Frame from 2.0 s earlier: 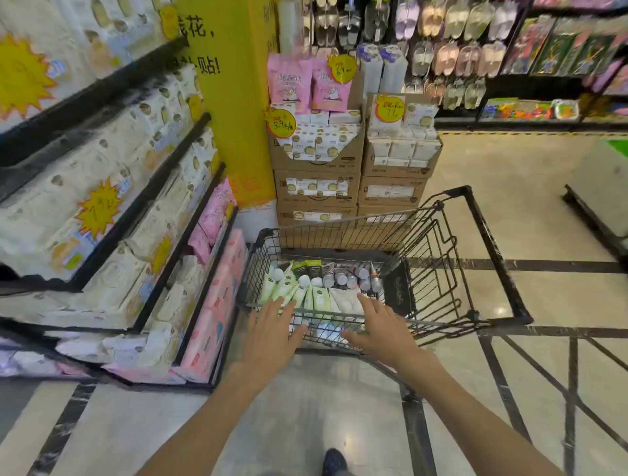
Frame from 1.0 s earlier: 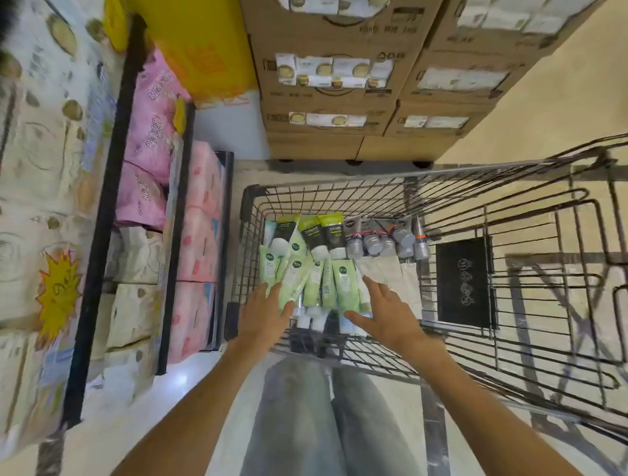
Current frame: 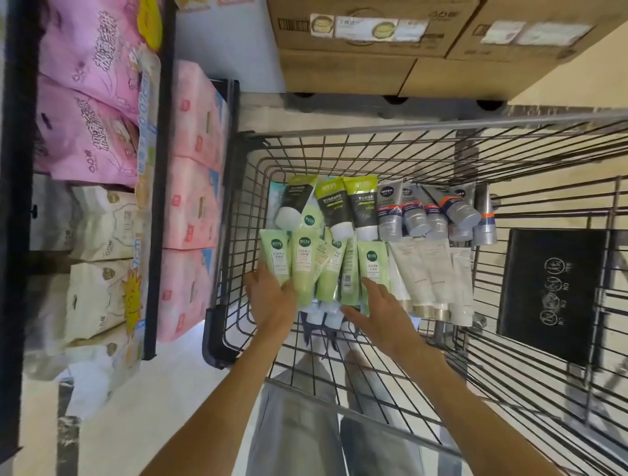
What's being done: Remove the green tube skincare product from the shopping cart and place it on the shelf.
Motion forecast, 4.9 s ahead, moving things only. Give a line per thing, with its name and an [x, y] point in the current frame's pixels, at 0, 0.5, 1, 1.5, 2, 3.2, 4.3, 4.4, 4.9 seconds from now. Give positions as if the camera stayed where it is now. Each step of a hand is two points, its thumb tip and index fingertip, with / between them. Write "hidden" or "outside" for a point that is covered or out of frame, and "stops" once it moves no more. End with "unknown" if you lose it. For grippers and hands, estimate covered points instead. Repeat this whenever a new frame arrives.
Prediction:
light green skincare tube: [278, 257] [267, 267] [267, 271] [287, 278] [268, 295] outside hidden hidden outside
light green skincare tube: [305, 263] [306, 257] [309, 256] [345, 278] [364, 322] outside hidden hidden hidden
left hand: [289, 286]/[274, 266] [271, 297]/[256, 279] [270, 292]/[257, 280] [287, 297]/[281, 285] [267, 359]/[247, 328] outside unknown
right hand: [344, 307]/[363, 279] [298, 268]/[321, 266] [293, 267]/[319, 265] [331, 295]/[340, 294] [348, 367]/[367, 341] unknown

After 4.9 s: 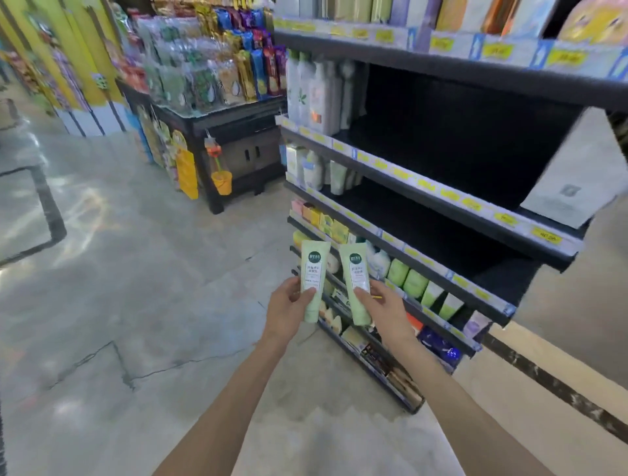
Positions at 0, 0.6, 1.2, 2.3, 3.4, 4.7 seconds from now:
light green skincare tube: [313, 278] [336, 225] [349, 196] [366, 184] [373, 179] hidden
light green skincare tube: [357, 281] [365, 237] [374, 212] [388, 198] [389, 201] [370, 186]
left hand: [312, 289]/[310, 278] [332, 232]/[333, 225] [346, 199]/[349, 196] [362, 191]/[362, 182] [374, 192]/[367, 190] [340, 213]/[342, 205]
right hand: [357, 288]/[356, 280] [361, 238]/[366, 237] [370, 210]/[373, 211] [379, 201]/[386, 198] [379, 207]/[386, 200] [362, 194]/[371, 190]

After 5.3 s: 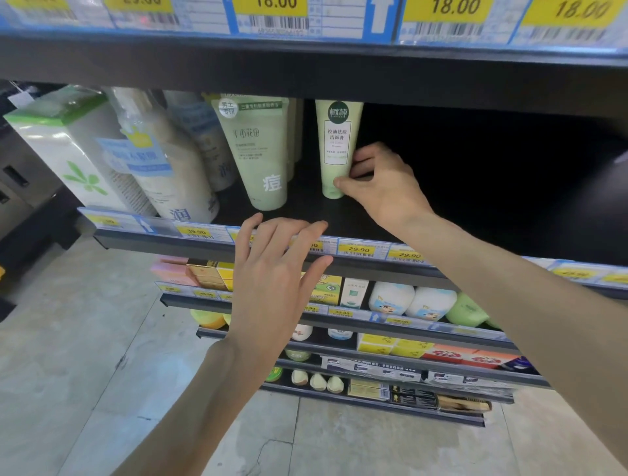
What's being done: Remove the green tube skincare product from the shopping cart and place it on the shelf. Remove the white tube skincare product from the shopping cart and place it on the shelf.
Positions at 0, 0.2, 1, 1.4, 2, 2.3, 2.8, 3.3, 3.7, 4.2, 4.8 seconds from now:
light green skincare tube: [338, 145] [340, 160] [340, 160] [340, 160] hidden hidden hidden hidden hidden hidden hidden
left hand: [321, 250]/[314, 223] [321, 256]/[314, 220] outside unknown
right hand: [335, 178]/[352, 159] [360, 197]/[377, 164] outside unknown

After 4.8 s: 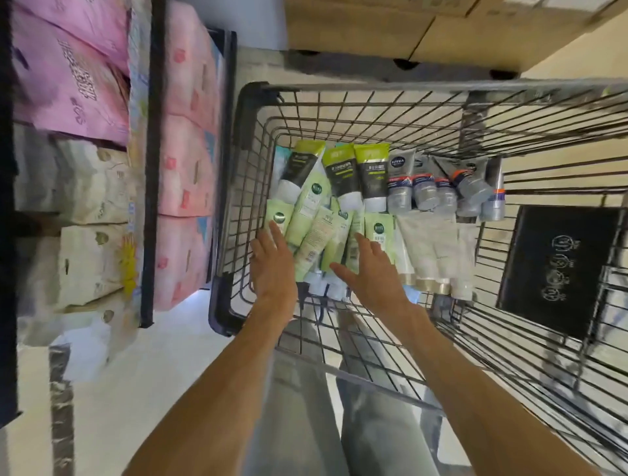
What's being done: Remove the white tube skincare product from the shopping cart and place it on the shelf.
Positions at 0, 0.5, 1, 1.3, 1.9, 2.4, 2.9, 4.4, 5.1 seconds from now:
light green skincare tube: [278, 218] [278, 218] [283, 234] [288, 237] [294, 238] [300, 241] [290, 272] outside outside
light green skincare tube: [315, 241] [315, 241] [311, 243] [327, 237] [355, 242] [364, 254] [385, 274] outside outside
left hand: [279, 266]/[266, 225] [291, 263]/[268, 224] [283, 263]/[269, 225] [291, 258]/[277, 223] [295, 257]/[283, 227] [301, 260]/[291, 238] [299, 316]/[282, 289] outside outside
right hand: [334, 265]/[358, 235] [329, 254]/[345, 240] [316, 231]/[327, 232] [331, 226]/[338, 235] [339, 243]/[362, 236] [359, 247]/[363, 246] [391, 286]/[390, 271] outside outside

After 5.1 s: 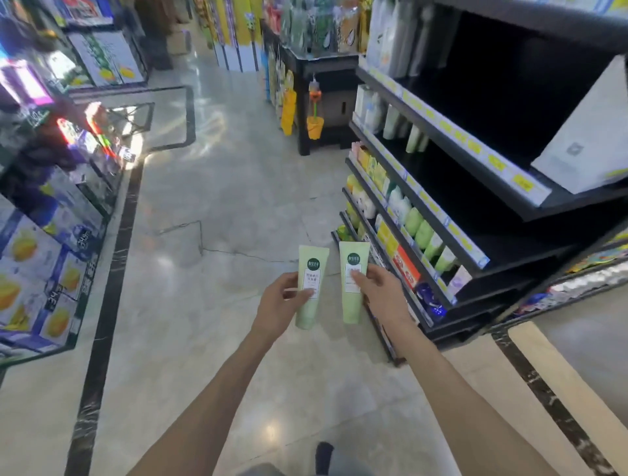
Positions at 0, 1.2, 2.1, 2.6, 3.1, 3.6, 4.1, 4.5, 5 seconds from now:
light green skincare tube: [311, 283] [368, 142] [396, 134] [401, 134] stops
light green skincare tube: [353, 279] [380, 153] [404, 150] [415, 148] [418, 147] [419, 148] [425, 149] [431, 147] [434, 148]
left hand: [310, 290]/[307, 279] [365, 146]/[370, 146] [396, 133]/[401, 135] [398, 137]/[403, 133] [396, 144]/[400, 134] [397, 147]/[401, 137] [386, 148]/[387, 143] [399, 142]/[396, 134] [399, 144]/[399, 134]
right hand: [354, 275]/[354, 269] [385, 151]/[385, 153] [412, 147]/[410, 153] [421, 143]/[423, 148] [421, 146]/[429, 145] [413, 157]/[424, 152] [416, 160]/[427, 156] [423, 157]/[434, 152] [429, 156]/[440, 152]

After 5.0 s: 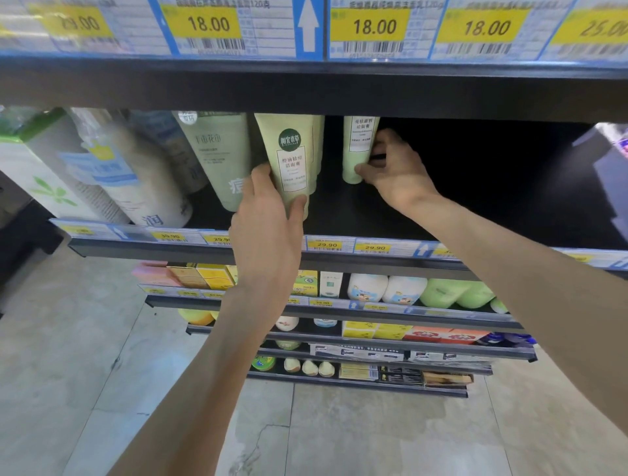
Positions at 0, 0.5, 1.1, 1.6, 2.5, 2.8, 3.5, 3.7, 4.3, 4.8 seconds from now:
left hand: [300, 194]/[273, 173] [300, 204]/[260, 166] [301, 191]/[261, 170] [276, 237]/[263, 220] [274, 250]/[261, 227] [281, 265]/[259, 219] outside unknown
right hand: [358, 166]/[366, 143] [352, 167]/[362, 144] [350, 168]/[367, 142] [297, 198]/[306, 178] [287, 203]/[312, 182] [300, 219]/[329, 184] outside unknown

